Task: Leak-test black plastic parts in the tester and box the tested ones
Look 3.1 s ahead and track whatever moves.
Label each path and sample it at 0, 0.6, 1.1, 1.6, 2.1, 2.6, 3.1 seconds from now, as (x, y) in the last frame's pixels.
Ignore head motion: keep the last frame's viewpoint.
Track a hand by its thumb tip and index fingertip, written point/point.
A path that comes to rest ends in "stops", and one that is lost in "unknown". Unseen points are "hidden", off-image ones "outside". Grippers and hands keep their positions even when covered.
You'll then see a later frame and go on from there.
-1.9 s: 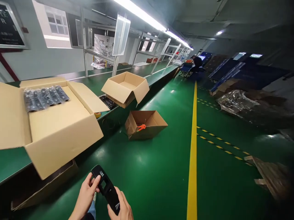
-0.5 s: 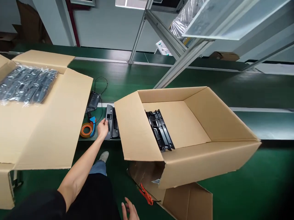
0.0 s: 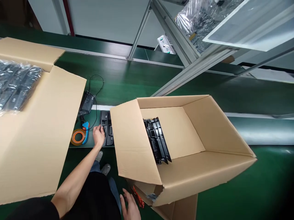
black plastic housing: (104, 126) (109, 134) stops
black plastic housing: (162, 139) (162, 139) (164, 144) (176, 141) (214, 195) (206, 210) (178, 196)
left hand: (101, 126)/(101, 124) (98, 131)/(96, 129) (104, 153)/(100, 152) (102, 156)/(97, 153) (142, 173)/(136, 162) outside/(182, 186) (179, 207)/(154, 165)
right hand: (122, 193)/(121, 187) (186, 171)/(172, 164) (164, 146)/(165, 142) (173, 139)/(174, 142) (237, 200)/(188, 178) (224, 204)/(175, 188) (192, 204)/(174, 189)

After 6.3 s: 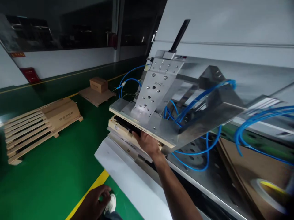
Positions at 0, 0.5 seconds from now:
left hand: (109, 193)/(110, 190) (107, 177)/(109, 175)

